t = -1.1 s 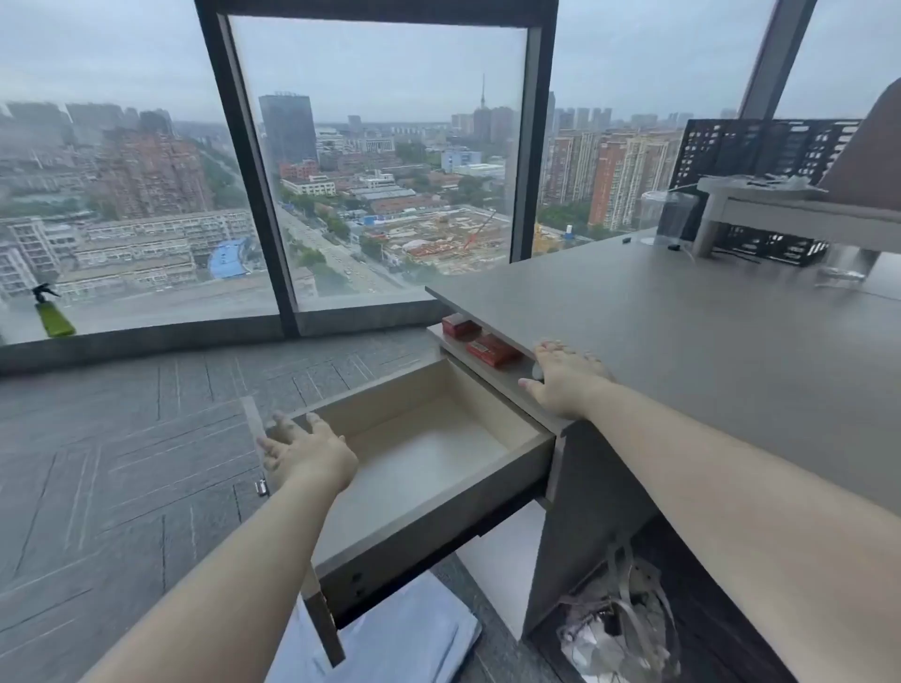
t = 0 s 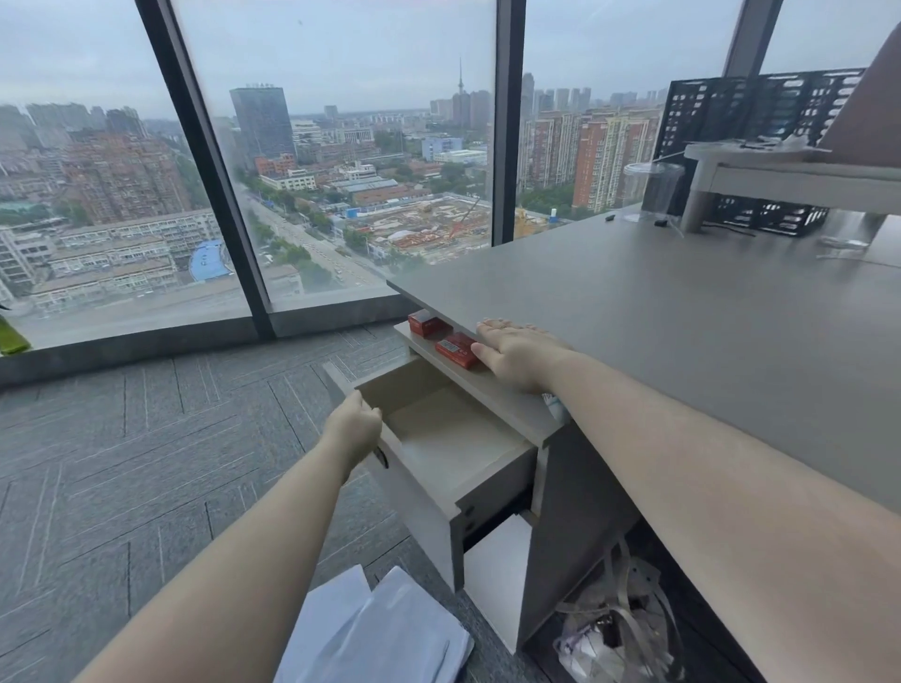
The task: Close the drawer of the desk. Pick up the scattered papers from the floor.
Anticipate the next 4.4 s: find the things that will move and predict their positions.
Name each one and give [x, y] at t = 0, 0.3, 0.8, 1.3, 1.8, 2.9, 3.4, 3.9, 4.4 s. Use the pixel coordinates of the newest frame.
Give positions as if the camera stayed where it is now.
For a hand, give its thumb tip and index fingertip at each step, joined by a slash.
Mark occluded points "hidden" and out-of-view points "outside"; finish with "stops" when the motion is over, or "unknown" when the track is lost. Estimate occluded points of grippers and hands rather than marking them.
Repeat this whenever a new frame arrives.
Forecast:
gray desk drawer: [420, 458] [452, 434] [466, 421] stops
stack of white papers: [373, 637] [373, 637] [373, 637] [373, 637] [373, 637] [373, 637] [373, 637] outside outside
left hand: [371, 415]/[364, 403] [424, 438]/[457, 410] [427, 415]/[437, 390] [428, 408]/[435, 409] [432, 400]/[434, 405] [329, 488]/[318, 483] [291, 661]/[279, 644] outside outside
right hand: [476, 343]/[480, 320] [471, 333]/[474, 314] [469, 329]/[474, 311] [466, 332]/[473, 311] [463, 335]/[472, 313] [400, 449]/[390, 434] [386, 628]/[388, 608] [408, 680]/[450, 650] [373, 671]/[391, 644]

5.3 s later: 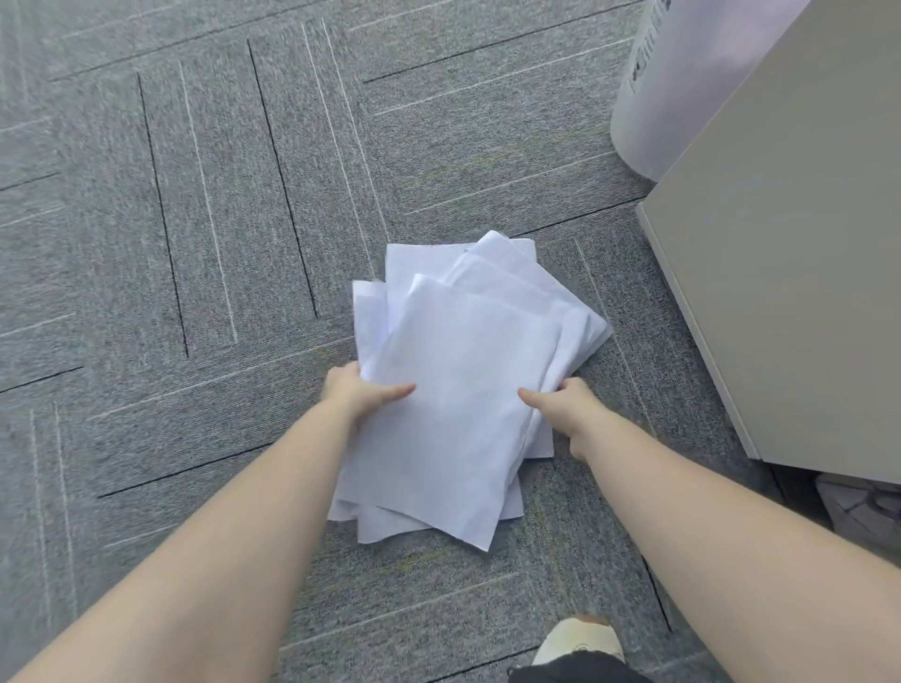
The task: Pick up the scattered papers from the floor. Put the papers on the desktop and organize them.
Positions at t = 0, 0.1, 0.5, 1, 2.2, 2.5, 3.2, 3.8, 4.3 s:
stack of white papers: [458, 387] [466, 387] [481, 325] outside hidden hidden hidden hidden hidden
left hand: [417, 377]/[379, 373] [432, 385]/[412, 366] [411, 339]/[411, 322] outside unknown
right hand: [514, 389]/[548, 390] [503, 401]/[531, 398] [540, 358]/[589, 348] outside unknown

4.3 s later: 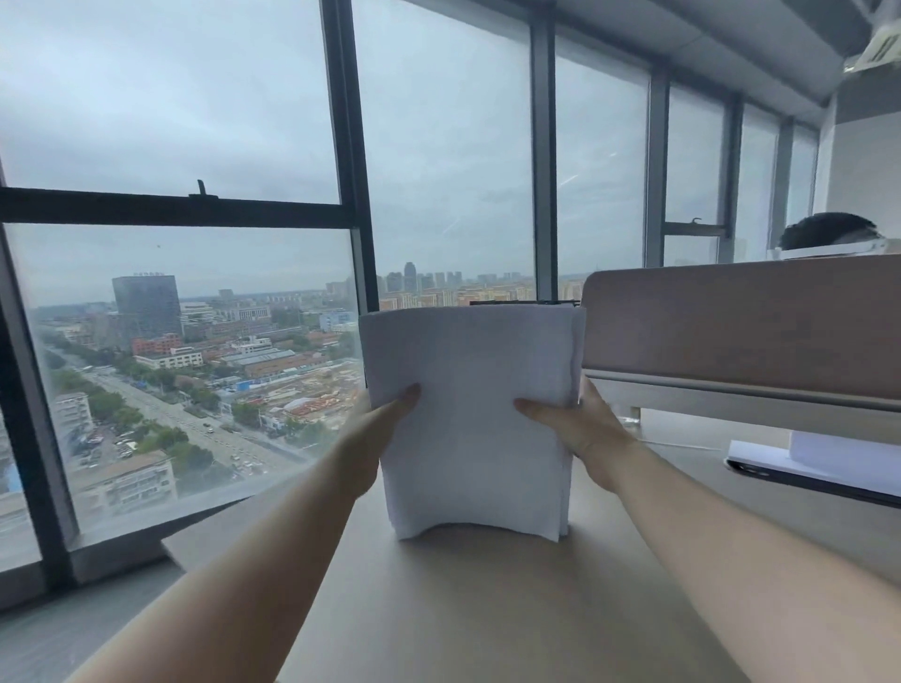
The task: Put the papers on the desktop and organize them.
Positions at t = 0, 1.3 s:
stack of white papers: [474, 420] [474, 444]
left hand: [425, 390]/[427, 378] [441, 473]/[434, 474]
right hand: [513, 404]/[532, 373] [516, 473]/[512, 472]

